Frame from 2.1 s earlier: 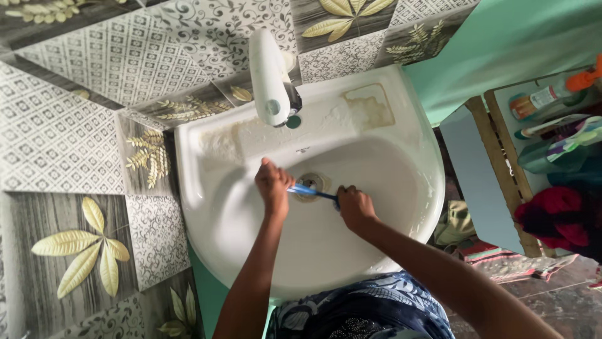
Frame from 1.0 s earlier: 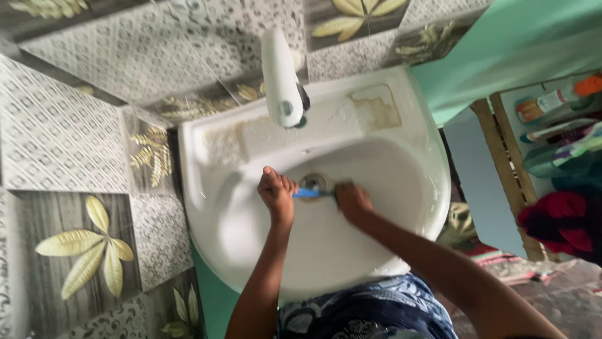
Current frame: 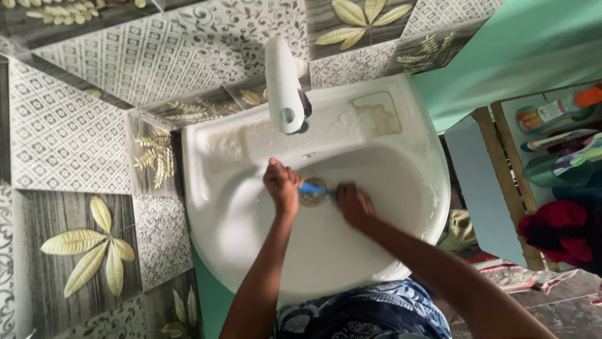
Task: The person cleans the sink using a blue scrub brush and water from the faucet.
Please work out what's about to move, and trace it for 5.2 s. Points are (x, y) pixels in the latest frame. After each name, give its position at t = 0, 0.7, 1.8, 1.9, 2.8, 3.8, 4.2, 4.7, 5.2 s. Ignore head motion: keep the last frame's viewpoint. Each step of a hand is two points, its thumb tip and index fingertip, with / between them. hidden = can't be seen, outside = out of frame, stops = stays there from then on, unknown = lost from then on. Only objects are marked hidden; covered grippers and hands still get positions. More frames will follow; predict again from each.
blue scrub brush: (318, 190) (320, 198) (328, 187) (325, 191) (310, 183) (321, 190) (319, 194) (314, 202) (324, 202)
left hand: (274, 159)/(284, 177) (279, 152)/(289, 171) (294, 162)/(303, 180) (288, 154)/(297, 173) (267, 170)/(281, 186) (280, 158)/(290, 176) (278, 170)/(290, 188) (288, 177)/(299, 196) (295, 181)/(305, 200)
right hand: (342, 203)/(344, 187) (339, 218)/(339, 204) (343, 195)/(343, 181) (345, 202)/(344, 192) (330, 184)/(325, 173) (343, 204)/(337, 188) (342, 201)/(335, 188) (330, 211)/(322, 194) (339, 205)/(333, 191)

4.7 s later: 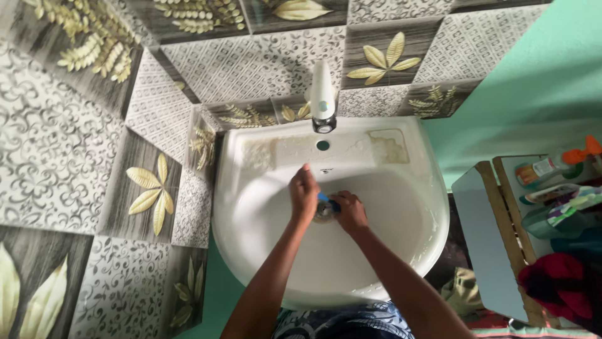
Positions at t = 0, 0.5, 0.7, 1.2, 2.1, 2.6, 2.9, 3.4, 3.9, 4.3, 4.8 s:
blue scrub brush: (325, 199) (333, 201) (333, 198) (338, 198) (341, 191) (344, 197) (343, 193) (344, 191) (340, 200) (328, 203) (329, 200)
left hand: (308, 167)/(314, 186) (312, 173)/(318, 191) (312, 169)/(317, 189) (335, 176)/(328, 176) (580, 243)/outside unknown
right hand: (336, 215)/(332, 198) (345, 212)/(342, 198) (346, 213)/(344, 197) (352, 215)/(348, 197) (358, 219)/(355, 199) (354, 216)/(352, 198) (354, 214)/(352, 198) (354, 210)/(352, 192) (350, 208)/(346, 194) (348, 203)/(342, 196) (345, 200)/(346, 193)

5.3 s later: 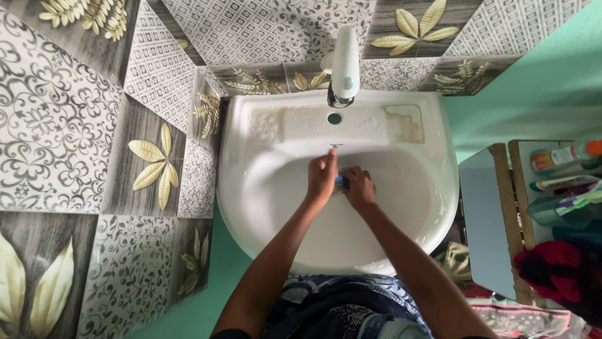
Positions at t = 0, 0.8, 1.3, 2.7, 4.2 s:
left hand: (331, 152)/(328, 175) (322, 157)/(319, 179) (313, 146)/(309, 171) (331, 156)/(325, 179) (378, 132)/(365, 151)
right hand: (347, 190)/(344, 176) (363, 193)/(359, 176) (356, 190)/(354, 175) (360, 195)/(361, 178) (325, 198)/(342, 191)

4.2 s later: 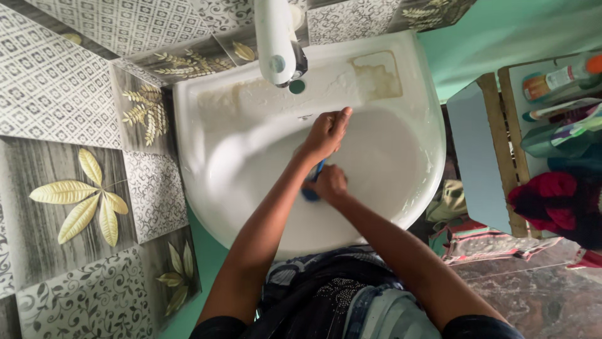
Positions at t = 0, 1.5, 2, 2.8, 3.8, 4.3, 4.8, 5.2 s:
blue scrub brush: (320, 169) (317, 155) (299, 167) (286, 165) (282, 165) (324, 164) (292, 162) (304, 165)
left hand: (347, 110)/(336, 134) (286, 138)/(296, 158) (267, 169)/(282, 182) (269, 182)/(282, 198) (256, 189)/(268, 207) (293, 178)/(299, 199) (242, 179)/(246, 178) (260, 189)/(275, 184)
right hand: (306, 183)/(324, 171) (331, 162)/(338, 141) (309, 161)/(312, 143) (286, 156)/(288, 143) (289, 152)/(290, 142) (337, 148)/(340, 137) (319, 143)/(315, 139) (324, 152)/(326, 133)

